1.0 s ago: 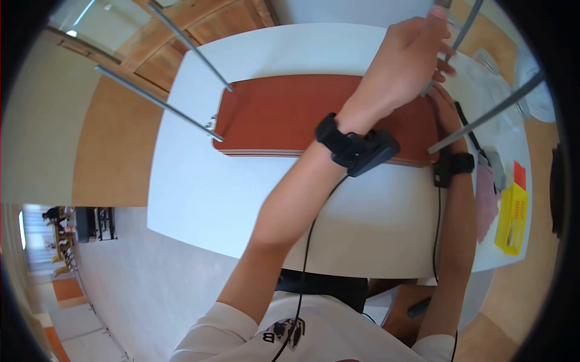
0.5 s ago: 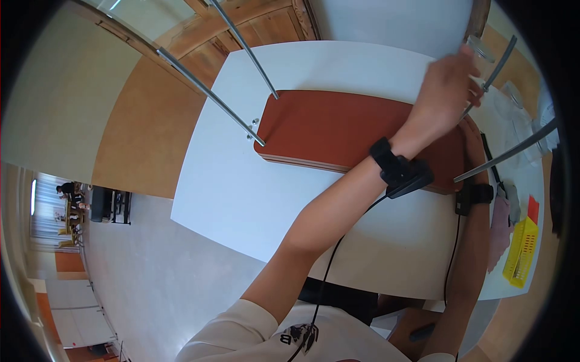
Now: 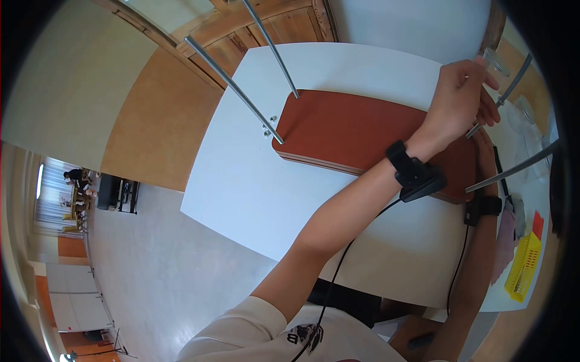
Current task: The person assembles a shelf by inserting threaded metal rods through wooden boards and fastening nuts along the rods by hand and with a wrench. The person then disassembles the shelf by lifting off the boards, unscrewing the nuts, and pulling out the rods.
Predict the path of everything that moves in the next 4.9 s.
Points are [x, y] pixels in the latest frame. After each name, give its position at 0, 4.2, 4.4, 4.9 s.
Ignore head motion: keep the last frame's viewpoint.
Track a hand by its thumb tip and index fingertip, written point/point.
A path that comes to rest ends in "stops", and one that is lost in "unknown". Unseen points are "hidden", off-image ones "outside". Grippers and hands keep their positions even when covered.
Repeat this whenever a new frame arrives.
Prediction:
left hand: [484, 65]/[492, 95] [498, 71]/[493, 78] [508, 93]/[498, 94] [510, 95]/[502, 95]

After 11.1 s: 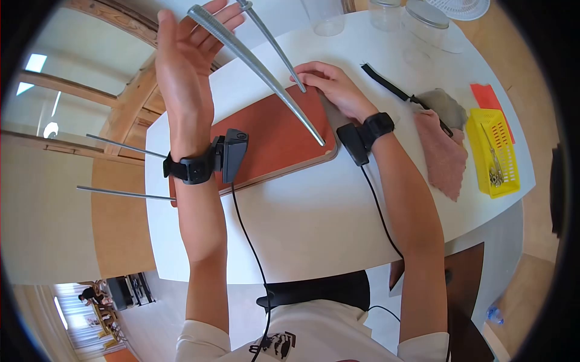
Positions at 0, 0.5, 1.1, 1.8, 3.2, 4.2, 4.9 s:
small silver metal nut: [246, 6] [244, 3] [231, 4] [208, 7] [173, 27] [211, 5] hidden
left hand: [159, 17]/[218, 6] [156, 26]/[201, 9] [121, 32]/outside [103, 55]/[177, 11] [109, 50]/outside [138, 23]/[206, 4] [134, 35]/[192, 7]

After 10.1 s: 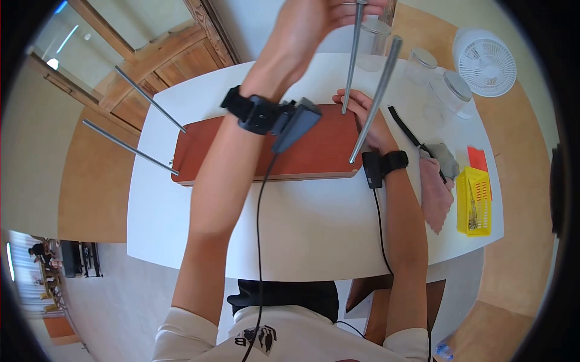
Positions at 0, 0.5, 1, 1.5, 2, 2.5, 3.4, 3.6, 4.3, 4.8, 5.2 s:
left hand: outside outside outside [365, 1]/outside outside [376, 2]/[376, 4] outside outside [335, 4]/[326, 1] [331, 1]/outside outside

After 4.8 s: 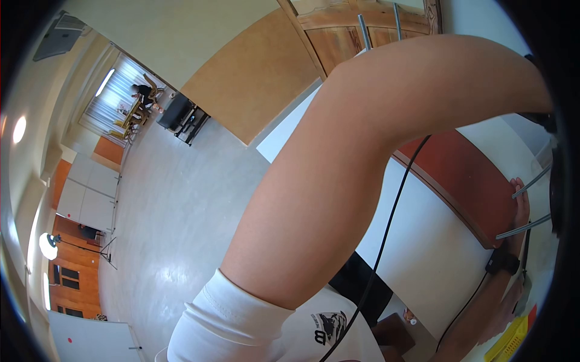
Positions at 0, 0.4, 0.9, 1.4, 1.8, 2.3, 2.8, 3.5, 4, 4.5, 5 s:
stack of reddish-brown wooden boards: [456, 176] [456, 176] [456, 176] [456, 176] [456, 176] [456, 176] [456, 176] [454, 164] [467, 145] [497, 80] [505, 68]
right hand: [521, 187]/[517, 176] [520, 187]/[516, 177] [522, 189]/[517, 178] [521, 188]/[510, 181] [523, 200]/[516, 194] [515, 221]/[512, 215] [511, 226]/[509, 215] [515, 226]/[510, 211] [533, 226]/[528, 206] unknown

